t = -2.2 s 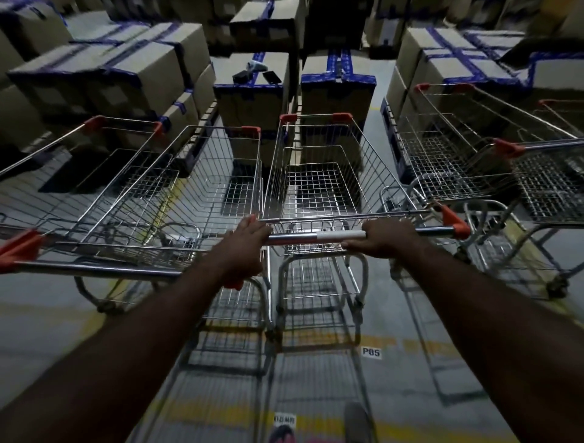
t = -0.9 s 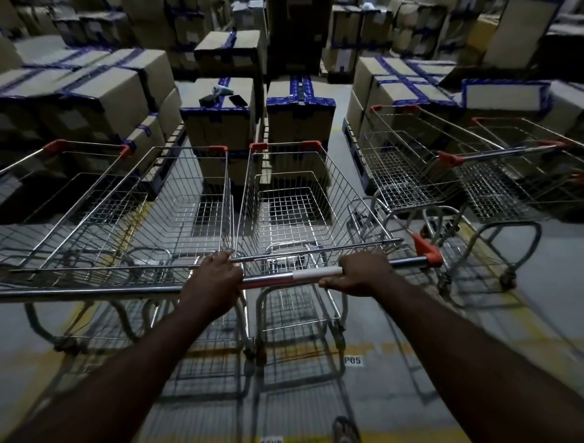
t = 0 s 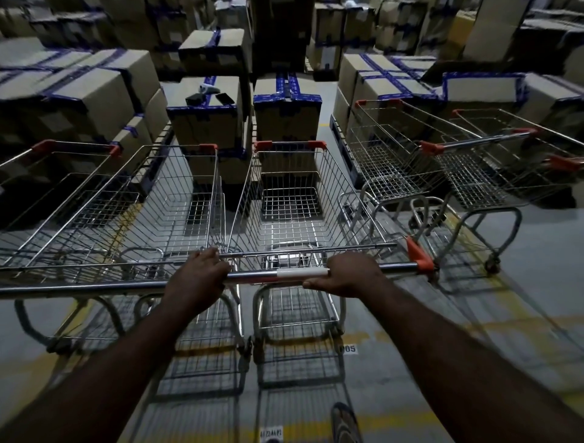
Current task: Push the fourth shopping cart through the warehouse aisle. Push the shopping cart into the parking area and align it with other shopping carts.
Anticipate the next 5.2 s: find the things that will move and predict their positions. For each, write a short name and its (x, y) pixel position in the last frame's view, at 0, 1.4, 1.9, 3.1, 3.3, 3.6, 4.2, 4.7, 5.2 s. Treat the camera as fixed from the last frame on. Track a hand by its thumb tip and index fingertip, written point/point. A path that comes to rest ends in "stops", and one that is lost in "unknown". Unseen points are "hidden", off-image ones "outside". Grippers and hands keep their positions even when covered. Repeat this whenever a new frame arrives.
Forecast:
wire shopping cart with red corners: (294, 215) (296, 216) (295, 218) (268, 212) stops
wire shopping cart with red corners: (397, 149) (397, 149) (397, 149) (397, 149) (397, 149) (397, 149) (402, 146) (388, 148) (377, 145)
left hand: (218, 299)/(221, 283) (223, 287)/(226, 276) (231, 294)/(231, 281) (459, 234)/(450, 206) (472, 206)/(461, 186) (474, 170)/(465, 155) (465, 150)/(456, 135) (448, 156)/(436, 141) (423, 154)/(411, 140)
right hand: (303, 284)/(334, 278) (354, 265)/(373, 271) (356, 267)/(373, 267) (464, 235)/(464, 212) (486, 210)/(488, 188) (497, 172)/(498, 160) (481, 142)/(480, 128) (471, 153)/(462, 140) (459, 147)/(442, 136)

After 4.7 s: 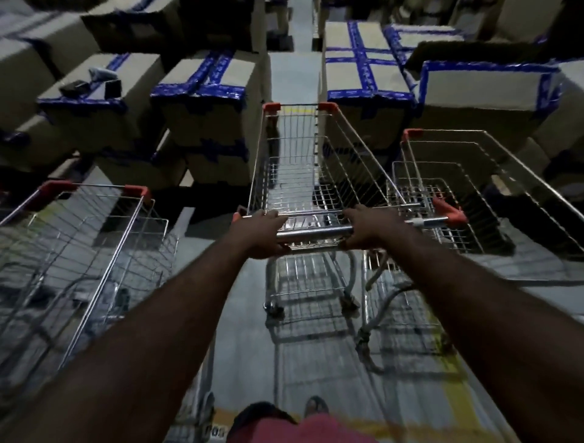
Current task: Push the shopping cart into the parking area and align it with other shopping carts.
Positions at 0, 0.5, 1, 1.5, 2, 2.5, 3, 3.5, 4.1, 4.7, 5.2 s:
wire shopping cart with red corners: (315, 174) (303, 167) (303, 189) (292, 204) (284, 224) (283, 248) (274, 257) (270, 264) (268, 267) stops
left hand: (291, 249)/(289, 213) (258, 236)/(257, 203) (210, 285)/(226, 248) (172, 349)/(182, 307) outside/(145, 384) outside outside outside outside outside outside
right hand: (338, 247)/(343, 211) (324, 230)/(312, 201) (303, 288)/(286, 248) (272, 353)/(264, 302) outside/(264, 383) outside outside outside outside outside outside

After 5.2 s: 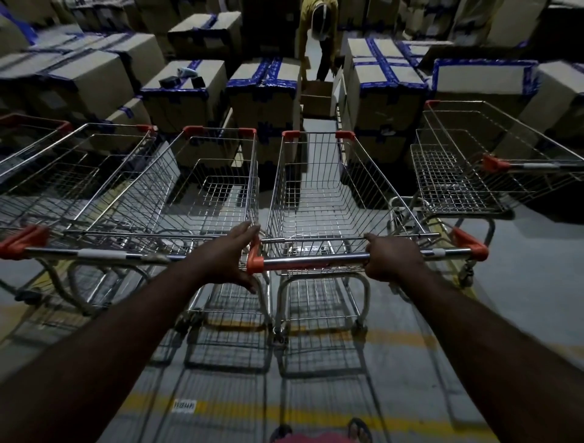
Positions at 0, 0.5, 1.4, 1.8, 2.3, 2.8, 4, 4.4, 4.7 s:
wire shopping cart with red corners: (328, 199) (329, 197) (324, 192) (323, 186) (323, 186) (320, 174) (321, 179) stops
left hand: (257, 292)/(258, 221) (260, 290)/(258, 227) (250, 270)/(259, 226) (244, 268)/(258, 223) (245, 253)/(238, 238) (254, 236)/(247, 224) (250, 245)/(239, 230) (245, 254)/(237, 233) (245, 255)/(238, 235)
right hand: (366, 266)/(363, 250) (289, 278)/(301, 250) (300, 262)/(303, 236) (298, 252)/(302, 239) (298, 250)/(311, 242) (313, 234)/(319, 215) (318, 245)/(325, 235) (310, 244)/(318, 237) (315, 240)/(319, 234)

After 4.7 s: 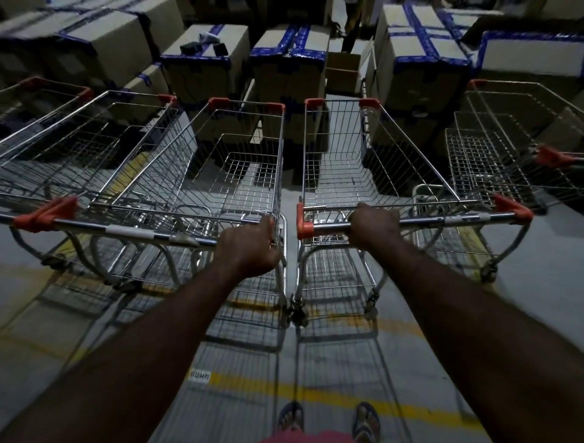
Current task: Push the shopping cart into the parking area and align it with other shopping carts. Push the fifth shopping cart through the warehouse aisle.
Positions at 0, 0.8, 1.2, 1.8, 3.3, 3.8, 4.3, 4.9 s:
wire shopping cart with red corners: (358, 164) (358, 155) (355, 148) (359, 163) (369, 180) (369, 180) (367, 178) (366, 184)
left hand: (277, 244)/(270, 221) (282, 242)/(273, 218) (277, 241)/(267, 217) (276, 245)/(268, 223) (297, 256)/(273, 208) (301, 258)/(279, 205) (312, 257)/(312, 198) (393, 246)/(367, 218)
right hand: (350, 232)/(354, 225) (357, 217)/(361, 210) (344, 203)/(347, 201) (346, 227)/(349, 216) (335, 245)/(346, 236) (328, 243)/(341, 234) (379, 212)/(389, 215) (461, 223)/(455, 221)

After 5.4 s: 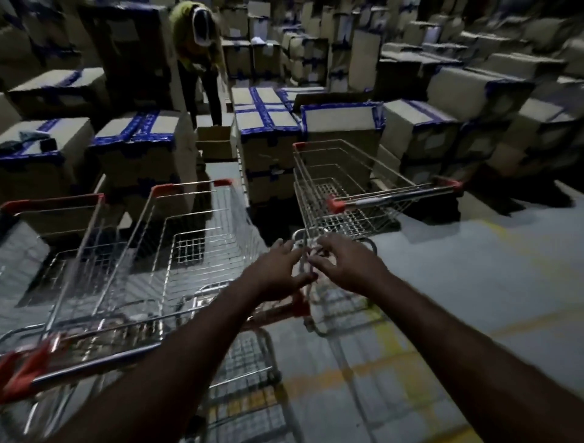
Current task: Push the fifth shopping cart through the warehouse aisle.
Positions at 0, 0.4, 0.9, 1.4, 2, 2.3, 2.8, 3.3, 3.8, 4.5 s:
wire shopping cart missing one red corner: (347, 187) (350, 185) (343, 187) (335, 181) (321, 195) (318, 203) (323, 218) (328, 227) (333, 231) (337, 235)
left hand: (314, 273)/(305, 243) (377, 225)/(366, 194) (371, 217)/(364, 192) (326, 201)/(323, 199) (328, 240)/(326, 228) (329, 264)/(316, 245) (333, 297)/(315, 259) (319, 309)/(320, 292) (322, 319)/(321, 299) (319, 327)/(317, 308)
right hand: (309, 258)/(316, 246) (391, 210)/(394, 196) (388, 196)/(390, 182) (366, 193)/(372, 199) (373, 219)/(381, 222) (377, 235)/(385, 237) (381, 251)/(402, 267) (391, 270)/(407, 285) (392, 280)/(412, 294) (417, 279)/(436, 296)

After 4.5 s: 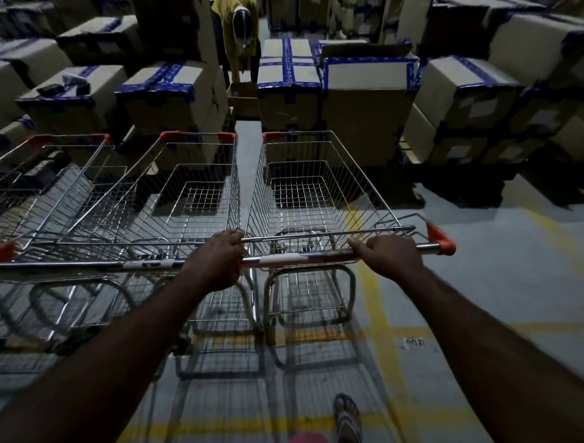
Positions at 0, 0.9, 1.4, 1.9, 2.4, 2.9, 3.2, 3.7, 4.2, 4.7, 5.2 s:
wire shopping cart with red corners: (175, 198) (175, 198) (175, 198) (175, 198) (175, 198) (175, 198) (175, 198) (175, 198) (183, 198) (160, 207) (127, 203)
wire shopping cart missing one red corner: (308, 195) (315, 201) (314, 201) (308, 202) (310, 203) (304, 208) (325, 194) stops
left hand: (239, 270)/(244, 254) (234, 279)/(236, 267) (242, 280)/(243, 262) (307, 278)/(292, 260) (304, 280)/(285, 244) (298, 292)/(282, 252) (213, 297)/(201, 252) (97, 330)/(74, 287) outside outside outside
right hand: (348, 241)/(371, 262) (396, 250)/(400, 260) (403, 254)/(416, 245) (355, 262)/(370, 275) (375, 266)/(390, 262) (384, 269)/(400, 267) (251, 286)/(266, 251) (203, 279)/(201, 265) (89, 294)/(106, 258) (37, 280)/(57, 266) (34, 277)/(55, 265)

